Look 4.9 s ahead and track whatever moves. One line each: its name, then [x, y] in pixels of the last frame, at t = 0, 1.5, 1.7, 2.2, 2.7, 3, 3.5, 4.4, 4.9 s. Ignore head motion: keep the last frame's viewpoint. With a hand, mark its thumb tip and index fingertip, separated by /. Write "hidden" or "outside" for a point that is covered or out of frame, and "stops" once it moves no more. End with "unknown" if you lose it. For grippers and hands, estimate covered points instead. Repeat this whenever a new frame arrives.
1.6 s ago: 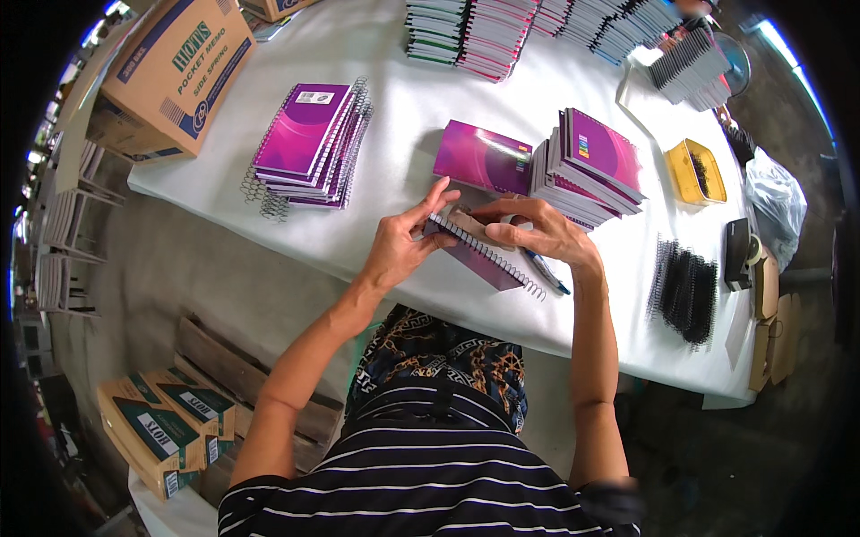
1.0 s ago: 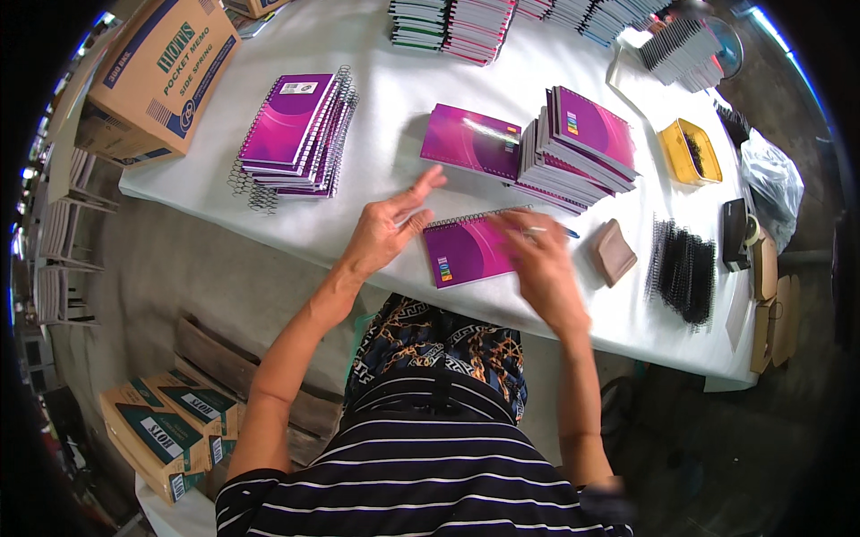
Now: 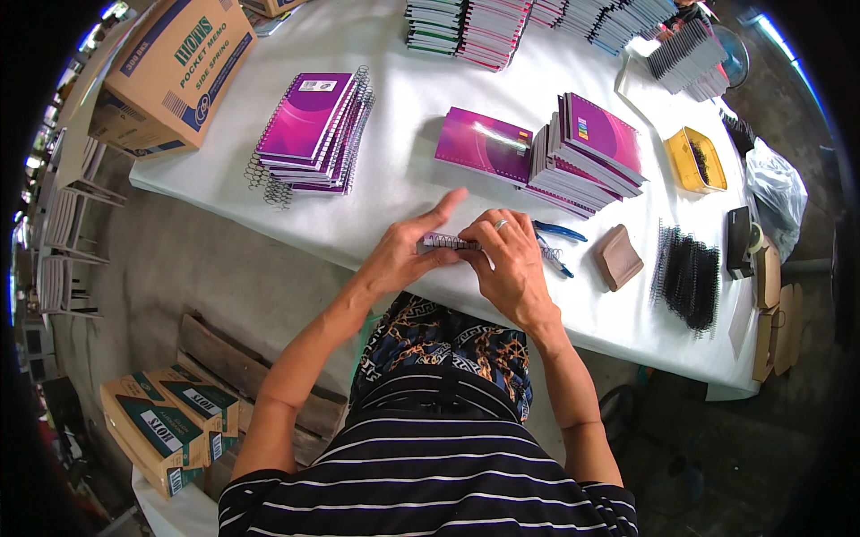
purple spiral notebook: [460, 244] [346, 93] [318, 69] [306, 108] stops
purple spiral notebook: [485, 145] [485, 145] [485, 145] [482, 142] [491, 203] [463, 231] [463, 231] [449, 228] [452, 227]
blue-handled cutting pliers: [548, 242] [517, 217] [532, 225] stops
black spiral binding coil: hidden hidden hidden hidden hidden hidden hidden [570, 235] [542, 239]
left hand: [459, 251]/[462, 193] [353, 143]/[346, 77] [309, 101]/[314, 42] [368, 172]/[360, 100] [460, 231]/[477, 186] [451, 240]/[445, 167] [496, 249]/[510, 187] [488, 244]/[508, 198] [489, 243]/[514, 197]
right hand: [468, 251]/[466, 231] [511, 229]/[511, 203] [463, 180]/[480, 134] [489, 177]/[479, 146] [512, 207]/[540, 179] [470, 245]/[483, 224] [469, 245]/[481, 227] [560, 237]/[561, 216] [514, 245]/[516, 227]

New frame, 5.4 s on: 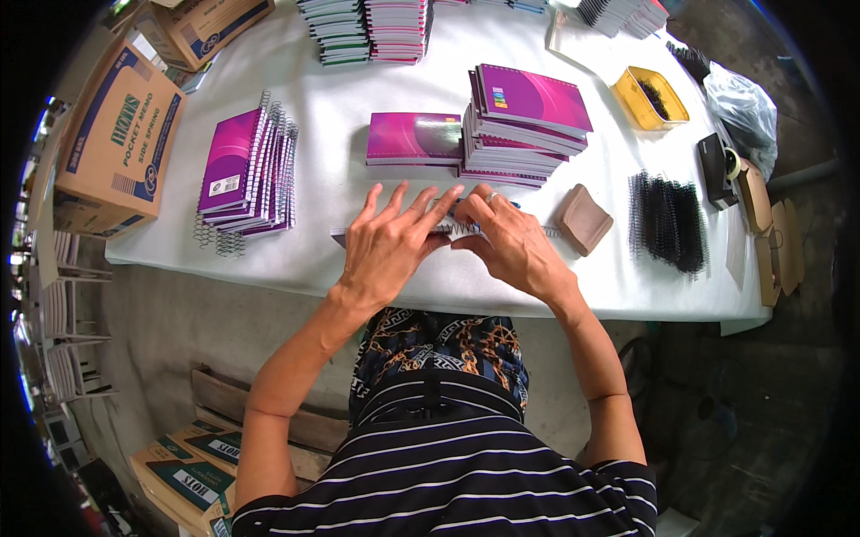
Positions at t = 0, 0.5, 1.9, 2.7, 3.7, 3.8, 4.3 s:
purple spiral notebook: [394, 235] [396, 258] [403, 240] [391, 227] [396, 232] [404, 231] [411, 229]
brown rubbing pad: [583, 219] [578, 215] [462, 229] [453, 209] [431, 209] [446, 202] [418, 203]
black spiral binding coil: [494, 230] [485, 282] [483, 254] [487, 238] [445, 233] [453, 231] [440, 229]
left hand: [445, 241]/[459, 191] [444, 280]/[462, 241] [425, 254]/[421, 203] [405, 238]/[402, 196] [397, 232]/[343, 147] [395, 228]/[345, 153] [392, 222]/[349, 153]
right hand: [462, 236]/[464, 217] [571, 244]/[568, 211] [485, 228]/[462, 219] [486, 212]/[448, 205] [459, 204]/[433, 194] [485, 191]/[446, 189] [445, 206]/[418, 199]

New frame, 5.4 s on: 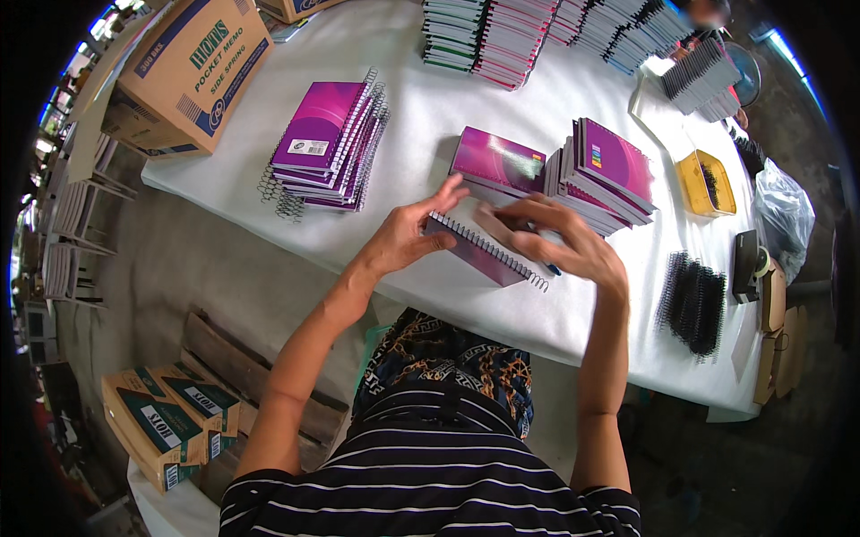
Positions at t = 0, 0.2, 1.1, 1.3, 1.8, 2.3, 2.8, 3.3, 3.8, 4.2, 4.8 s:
purple spiral notebook: [477, 251] [478, 245] [472, 217] [472, 208] [405, 133] [340, 78] [328, 122] stops
purple spiral notebook: [499, 161] [499, 161] [499, 161] [499, 161] [499, 161] [499, 161] [499, 161] [491, 143] [521, 248] [507, 268] [506, 269]
brown rubbing pad: [508, 231] [606, 272] [628, 282] stops
blue-handled cutting pliers: [546, 255] [546, 255] [501, 288] [483, 286] [510, 236] [536, 239] stops
black spiral binding coil: [489, 250] [481, 230] [476, 224] [480, 214] [414, 139] [306, 58] hidden hidden hidden hidden hidden
black spiral binding coil: hidden hidden hidden hidden hidden hidden hidden hidden hidden [666, 271] [565, 273]
left hand: [456, 244]/[456, 176] [453, 242]/[471, 207] [458, 249]/[464, 198] [443, 243]/[463, 189] [386, 173]/[389, 111] [252, 92]/[291, 31] [308, 116]/[308, 97] [354, 146]/[307, 79] [488, 264]/[510, 223] [480, 270]/[512, 227] [502, 274]/[524, 237]
right hand: [514, 243]/[505, 213] [600, 291]/[607, 262] [490, 298]/[509, 268] [469, 298]/[487, 267] [512, 242]/[514, 237] [369, 117]/[393, 51] [489, 127]/[482, 111] [499, 124]/[508, 118] [558, 252]/[558, 243] [661, 261]/[673, 262] [543, 272]/[546, 254]

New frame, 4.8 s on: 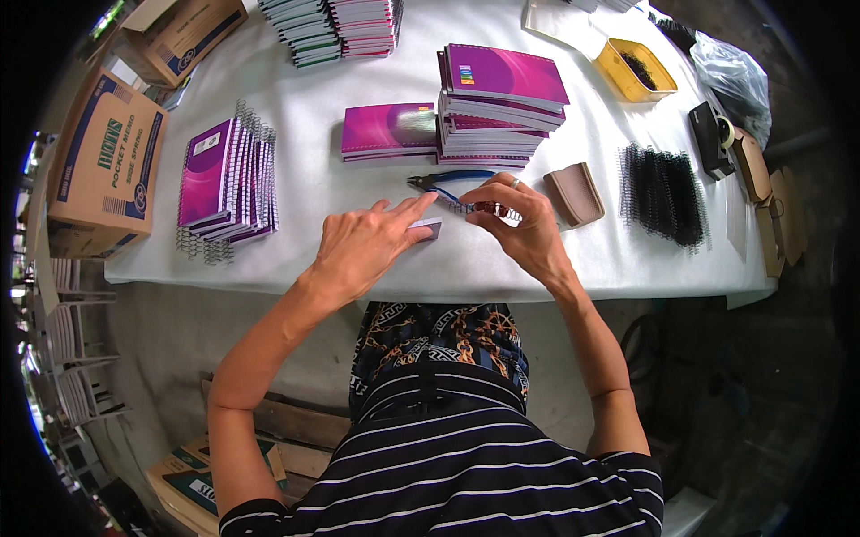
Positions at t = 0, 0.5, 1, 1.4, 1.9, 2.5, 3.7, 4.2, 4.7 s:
purple spiral notebook: [396, 232] [386, 234] [377, 236] [378, 263] [381, 258] [380, 249] [375, 242] [363, 232] [364, 234]
brown rubbing pad: [575, 195] [575, 195] [575, 195] [572, 196] [459, 240] [436, 229] [395, 208] [543, 190] [571, 194]
black spiral binding coil: [492, 211] [481, 220] [495, 231] [478, 283] [483, 268] [466, 251] [409, 230] [394, 222] [381, 228]
left hand: [426, 236]/[435, 191] [425, 234]/[426, 192] [432, 240]/[440, 191] [422, 279]/[450, 248] [398, 274]/[415, 207] [397, 263]/[402, 192] [382, 241]/[331, 169] [368, 257]/[372, 218] [358, 248]/[367, 198]
right hand: [468, 218]/[463, 199] [459, 220]/[449, 213] [455, 227]/[457, 215] [590, 220]/[567, 188] [479, 240]/[453, 231] [441, 238]/[433, 226] [407, 200]/[392, 204] [551, 213]/[552, 185] [407, 223]/[398, 206]

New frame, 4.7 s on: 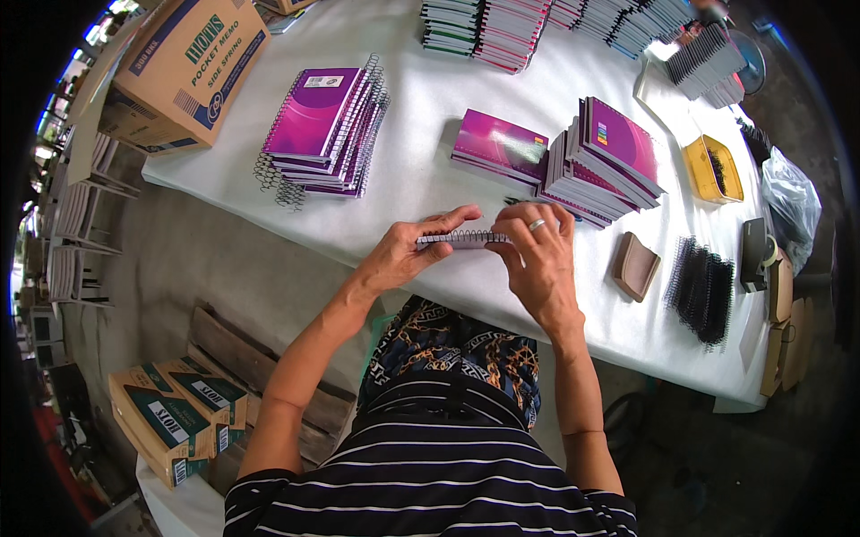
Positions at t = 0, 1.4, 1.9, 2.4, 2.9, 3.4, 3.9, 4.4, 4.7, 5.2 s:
purple spiral notebook: [470, 240] [452, 195] [338, 58] [306, 113] stops
purple spiral notebook: [501, 145] [501, 145] [501, 145] [501, 148] [494, 194] [459, 223] [489, 242] [494, 242] [504, 244] [503, 247]
blue-handled cutting pliers: [521, 204] [479, 275] [535, 230] stops
black spiral binding coil: [476, 238] [462, 200] [343, 61] hidden hidden hidden hidden hidden hidden hidden
left hand: [454, 250]/[466, 203] [438, 230]/[450, 177] [334, 105]/[333, 46] [409, 192]/[384, 97] [491, 235]/[505, 185] [462, 263]/[484, 223] [468, 257]/[471, 179] [474, 248]/[451, 162] [493, 245]/[483, 155] [528, 263]/[537, 212]
right hand: [499, 242]/[499, 224] [489, 257]/[473, 275] [464, 192]/[473, 150] [503, 176]/[498, 145] [527, 212]/[517, 201] [484, 249]/[475, 233] [503, 249]/[522, 242] [492, 258]/[500, 242] [498, 256]/[503, 243] [638, 232]/[648, 211]

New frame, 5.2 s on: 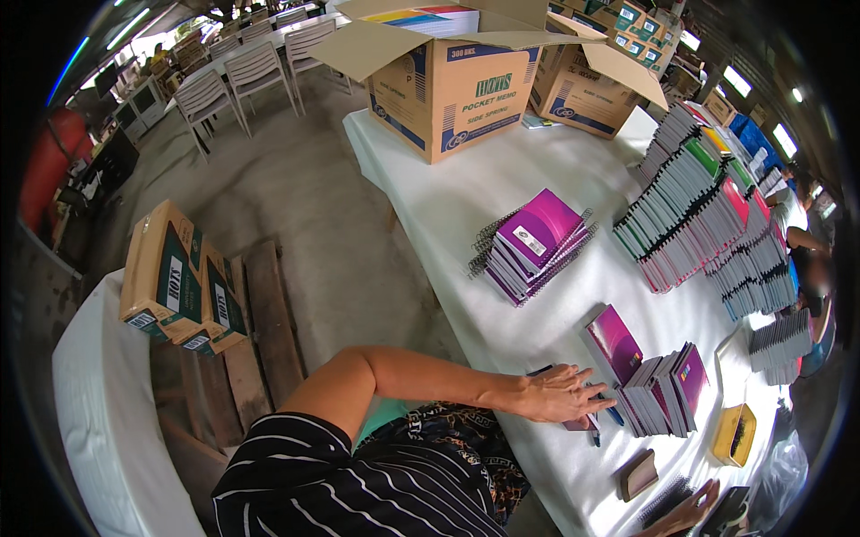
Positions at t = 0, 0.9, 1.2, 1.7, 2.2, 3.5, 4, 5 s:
purple spiral notebook: [571, 407] [569, 400] [567, 394] [566, 395] [566, 395] [555, 396] [540, 395] [563, 398]
brown rubbing pad: [637, 475] [637, 475] [637, 475] [637, 475] [637, 475] [637, 475] [637, 471] [607, 420]
black spiral binding coil: hidden hidden [617, 442] [612, 434] [621, 441] [596, 449] [568, 461] [591, 446]
left hand: [580, 428]/[609, 398] [578, 418]/[601, 393] [577, 414]/[609, 390] [575, 416]/[609, 393] [575, 415]/[608, 391] [565, 421]/[591, 400] [546, 427]/[573, 423] [556, 410]/[584, 375]
right hand: [656, 452]/[672, 440] [697, 485]/[708, 470] [602, 432]/[610, 420] [595, 428]/[606, 421] [602, 431]/[607, 423] [579, 435]/[593, 430] [617, 497]/[641, 466] [634, 430]/[610, 400]

